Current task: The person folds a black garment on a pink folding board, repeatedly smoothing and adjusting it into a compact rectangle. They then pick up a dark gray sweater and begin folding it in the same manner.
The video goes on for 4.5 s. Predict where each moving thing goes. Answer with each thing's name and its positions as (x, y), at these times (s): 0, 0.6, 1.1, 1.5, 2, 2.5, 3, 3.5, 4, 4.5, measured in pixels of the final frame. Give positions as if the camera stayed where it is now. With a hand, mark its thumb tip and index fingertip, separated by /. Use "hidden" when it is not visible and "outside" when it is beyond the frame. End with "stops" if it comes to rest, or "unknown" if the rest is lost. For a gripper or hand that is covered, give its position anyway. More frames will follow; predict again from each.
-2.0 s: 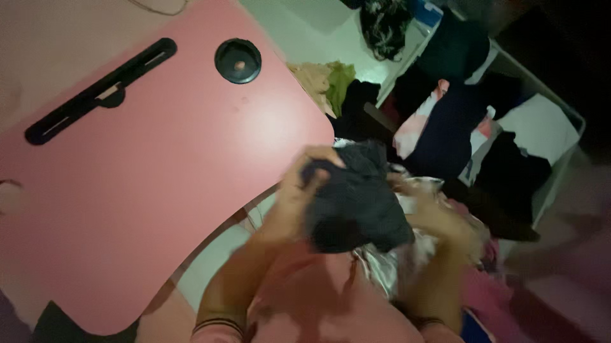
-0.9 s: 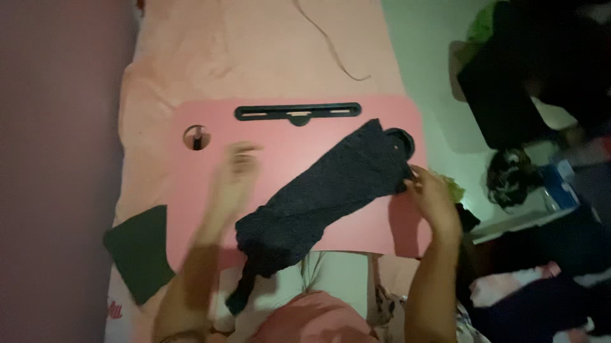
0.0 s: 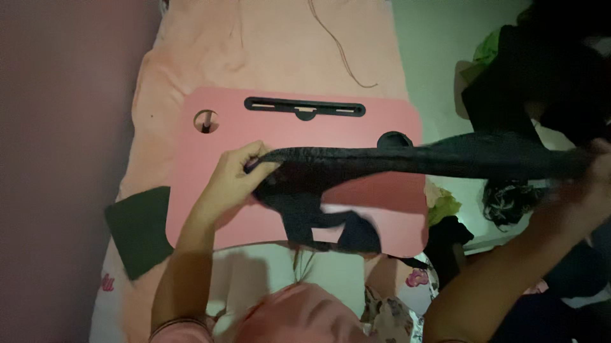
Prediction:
dark gray long-sleeved sweater: (348, 167) (357, 167) (325, 145) (324, 142) (327, 136) (327, 132) (333, 177) (321, 149) stops
left hand: (276, 165)/(268, 166) (265, 111)/(263, 90) (254, 185)/(255, 178) (284, 252)/(295, 226) (265, 64)/(258, 65) (276, 131)/(269, 105) (213, 51)/(219, 50) (275, 53)/(248, 24) (242, 105)/(222, 99) (254, 147)/(237, 134)
right hand: (580, 167)/(566, 173) (524, 133)/(518, 139) (372, 221)/(376, 220) (314, 266)/(321, 264) (409, 154)/(418, 146) (401, 170)/(410, 155) (482, 137)/(482, 137) (423, 104)/(435, 95) (397, 153)/(409, 159) (397, 163)/(410, 160)

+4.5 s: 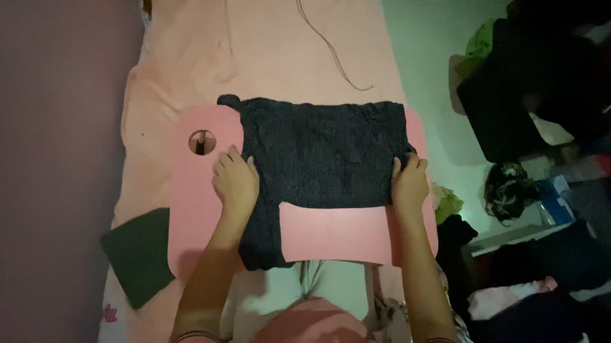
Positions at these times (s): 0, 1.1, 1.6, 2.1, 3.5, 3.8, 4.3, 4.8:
dark gray long-sleeved sweater: (317, 157) (310, 190) (324, 181) (316, 178) (319, 175) (318, 162) (303, 160) (308, 167)
left hand: (250, 157)/(232, 146) (225, 128)/(212, 140) (236, 85)/(218, 61) (222, 82)/(203, 57) (196, 249)/(192, 245) (208, 208)/(195, 206) (173, 211)/(169, 205) (235, 171)/(213, 161)
right hand: (396, 161)/(409, 157) (407, 145)/(419, 147) (413, 134)/(422, 135) (419, 113)/(426, 114) (312, 296)/(315, 272) (279, 267)/(282, 261) (367, 277)/(373, 282) (377, 196)/(395, 194)

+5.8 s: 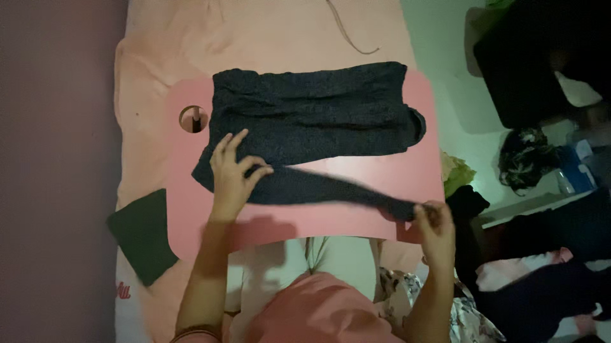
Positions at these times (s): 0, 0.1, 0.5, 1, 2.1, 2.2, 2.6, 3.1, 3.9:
dark gray long-sleeved sweater: (301, 124) (300, 122) (302, 122) (300, 122) (299, 118) (298, 118) (304, 124) (293, 125) (334, 123)
left hand: (272, 172)/(263, 166) (273, 163)/(263, 158) (278, 154)/(257, 132) (277, 152)/(260, 133) (280, 151)/(261, 132) (279, 151)/(260, 131) (278, 152)/(250, 121) (293, 183)/(296, 175) (296, 182)/(277, 152)
right hand: (415, 207)/(419, 204) (426, 199)/(430, 194) (427, 209)/(438, 197) (416, 199)/(420, 200) (399, 242)/(391, 233) (405, 233)/(400, 221) (429, 180)/(441, 165) (367, 188)/(363, 175) (317, 195)/(314, 166)

